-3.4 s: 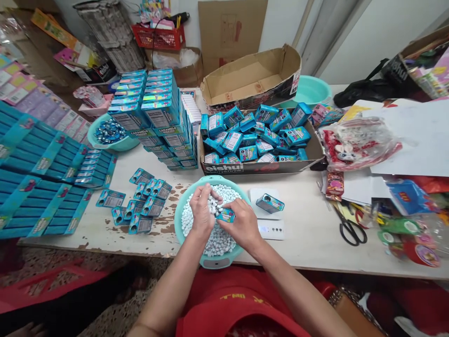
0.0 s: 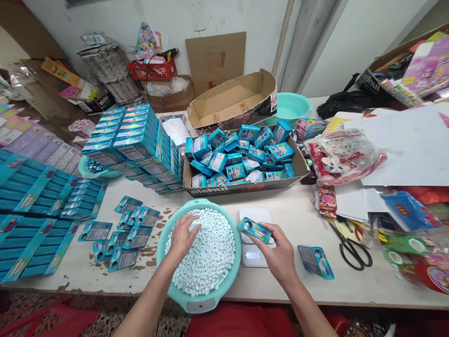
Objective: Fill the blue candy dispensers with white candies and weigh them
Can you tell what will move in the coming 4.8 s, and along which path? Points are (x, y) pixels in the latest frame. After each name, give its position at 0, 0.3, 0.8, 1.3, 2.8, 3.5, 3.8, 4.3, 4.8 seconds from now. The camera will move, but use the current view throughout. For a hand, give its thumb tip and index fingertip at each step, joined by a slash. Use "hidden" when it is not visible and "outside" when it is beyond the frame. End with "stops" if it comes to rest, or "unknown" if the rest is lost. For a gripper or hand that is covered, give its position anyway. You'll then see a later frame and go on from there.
blue candy dispenser: (255, 230) (263, 222) (265, 222) (265, 222) (252, 219) (229, 231) (232, 230) (160, 216) (156, 219)
blue candy dispenser: hidden (220, 176) (220, 172) (211, 268) (303, 273) stops
left hand: (201, 216)/(200, 216) (222, 171)/(214, 158) (220, 181)/(214, 170) (207, 252)/(211, 248) (215, 218)/(219, 220) (221, 221)/(221, 219) (214, 222)/(215, 221) (168, 220)/(158, 210) (156, 221)/(148, 217)
right hand: (252, 233)/(256, 224) (262, 224)/(266, 217) (265, 234)/(270, 222) (211, 279)/(202, 264) (250, 223)/(254, 214) (228, 232)/(232, 224) (235, 233)/(239, 223) (249, 234)/(258, 216) (315, 250)/(321, 251)

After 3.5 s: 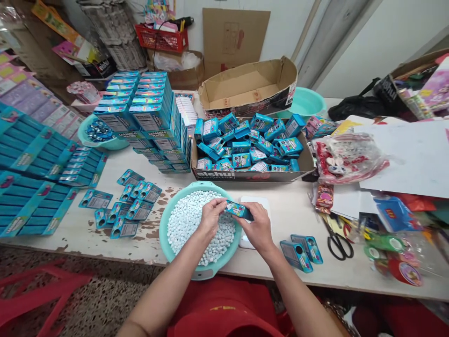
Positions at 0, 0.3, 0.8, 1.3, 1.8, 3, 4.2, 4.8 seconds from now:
blue candy dispenser: (308, 247) (308, 247) (308, 247) (308, 241) (260, 208) (261, 208) (229, 221) (229, 221)
blue candy dispenser: (238, 211) (241, 210) (171, 189) (159, 195) stops
left hand: (229, 202)/(227, 200) (221, 202)/(221, 202) (177, 195)/(167, 184) (160, 196)/(152, 192) (187, 199)/(186, 195) (199, 201)/(199, 199) (204, 192)/(204, 203) (216, 190)/(219, 200)
right hand: (235, 212)/(239, 206) (242, 213)/(246, 205) (256, 216)/(266, 201) (308, 239)/(312, 240) (259, 211)/(259, 202) (263, 216)/(271, 205) (228, 227)/(231, 217) (226, 226)/(229, 216)

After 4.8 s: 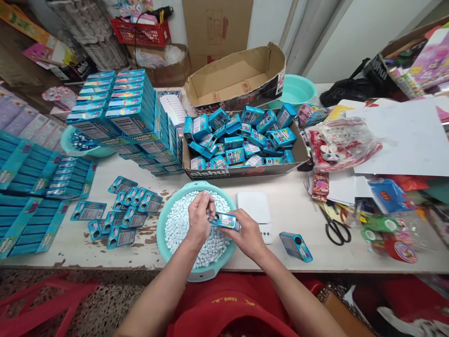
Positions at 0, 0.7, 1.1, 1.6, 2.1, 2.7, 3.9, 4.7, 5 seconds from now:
blue candy dispenser: (225, 221) (265, 207) (262, 206) (262, 206) (262, 206) (267, 220) (130, 228) (135, 231) (135, 231)
blue candy dispenser: (296, 246) (296, 246) (296, 246) (299, 245) (308, 245) (307, 237) (295, 239) (270, 227) (236, 230)
left hand: (208, 192)/(213, 202) (203, 207)/(201, 206) (205, 203)/(203, 203) (218, 198)/(216, 198) (241, 196)/(241, 194) (265, 219)/(264, 207) (135, 231)/(120, 228) (190, 215)/(187, 210) (201, 204)/(197, 205)
right hand: (223, 227)/(225, 216) (262, 210)/(266, 205) (277, 216)/(287, 205) (298, 249)/(306, 248) (306, 249)/(314, 249) (268, 229)/(277, 215) (293, 238)/(322, 229) (281, 226)/(281, 216) (243, 215)/(242, 213)

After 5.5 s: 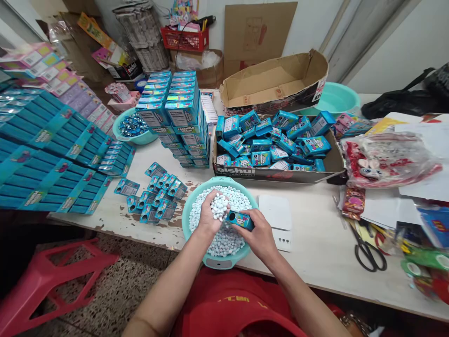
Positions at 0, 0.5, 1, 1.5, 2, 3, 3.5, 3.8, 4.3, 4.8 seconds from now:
blue candy dispenser: (240, 220) (236, 218) (237, 212) (237, 212) (236, 210) (250, 215) (236, 217) (235, 212) stops
left hand: (218, 191)/(219, 195) (220, 188)/(221, 193) (220, 182)/(221, 189) (222, 181)/(225, 189) (223, 186)/(227, 193) (235, 204)/(231, 205) (220, 189)/(220, 192) (222, 186)/(220, 188) (224, 185)/(223, 188) (230, 183)/(227, 188)
right hand: (234, 223)/(239, 214) (228, 220)/(233, 210) (228, 215)/(233, 206) (230, 214)/(235, 204) (230, 213)/(234, 203) (246, 218)/(251, 208) (231, 219)/(235, 209) (228, 215)/(233, 205) stops

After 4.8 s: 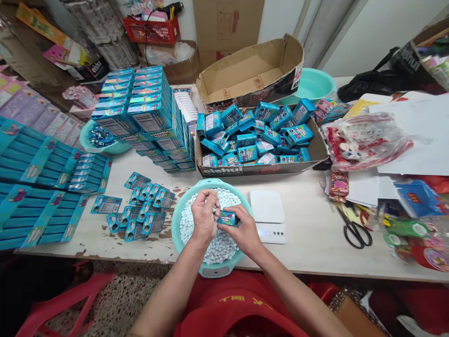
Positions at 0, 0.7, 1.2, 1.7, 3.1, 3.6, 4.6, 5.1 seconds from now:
blue candy dispenser: (227, 218) (275, 202) stops
blue candy dispenser: hidden (214, 158) (221, 152) (241, 234) (225, 225) (227, 225) (225, 218) (224, 218)
left hand: (215, 191)/(213, 196) (212, 164)/(216, 158) (218, 153)/(213, 146) (225, 212)/(229, 216) (204, 197)/(205, 202) (207, 194)/(207, 199) (214, 191)/(213, 199) (214, 192)/(215, 198)
right hand: (219, 224)/(223, 211) (271, 203)/(277, 197) (277, 209)/(287, 198) (242, 247)/(243, 229) (217, 227)/(221, 218) (218, 229)/(222, 216) (217, 223)/(219, 211) (217, 224)/(221, 211)

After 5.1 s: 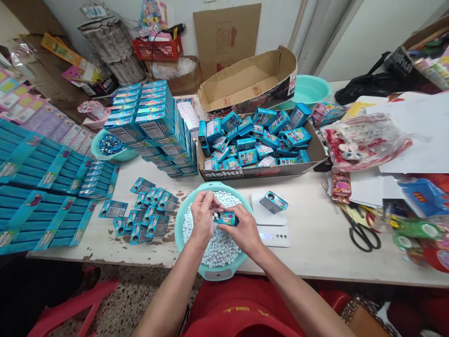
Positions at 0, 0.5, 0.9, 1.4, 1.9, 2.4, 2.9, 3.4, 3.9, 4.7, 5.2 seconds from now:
blue candy dispenser: (225, 218) (239, 225) (239, 222) (227, 223) (225, 221) (224, 220) (224, 220) (293, 234) (323, 234) (338, 243) (335, 241)
left hand: (214, 192)/(215, 198) (224, 204)/(223, 202) (215, 203)/(213, 210) (207, 198)/(205, 202) (210, 193)/(210, 202) (207, 190)/(209, 205) (210, 192)/(211, 207) (217, 200)/(214, 209) (223, 194)/(218, 200) (271, 191)/(276, 191) (239, 199)/(239, 196)
right hand: (218, 225)/(222, 212) (234, 230)/(238, 217) (234, 226)/(239, 216) (218, 227)/(222, 215) (218, 228)/(221, 215) (214, 227)/(219, 213) (214, 227)/(218, 213) (287, 237)/(294, 227) (322, 231)/(330, 229) (339, 239)/(343, 237) (335, 238)/(341, 235)

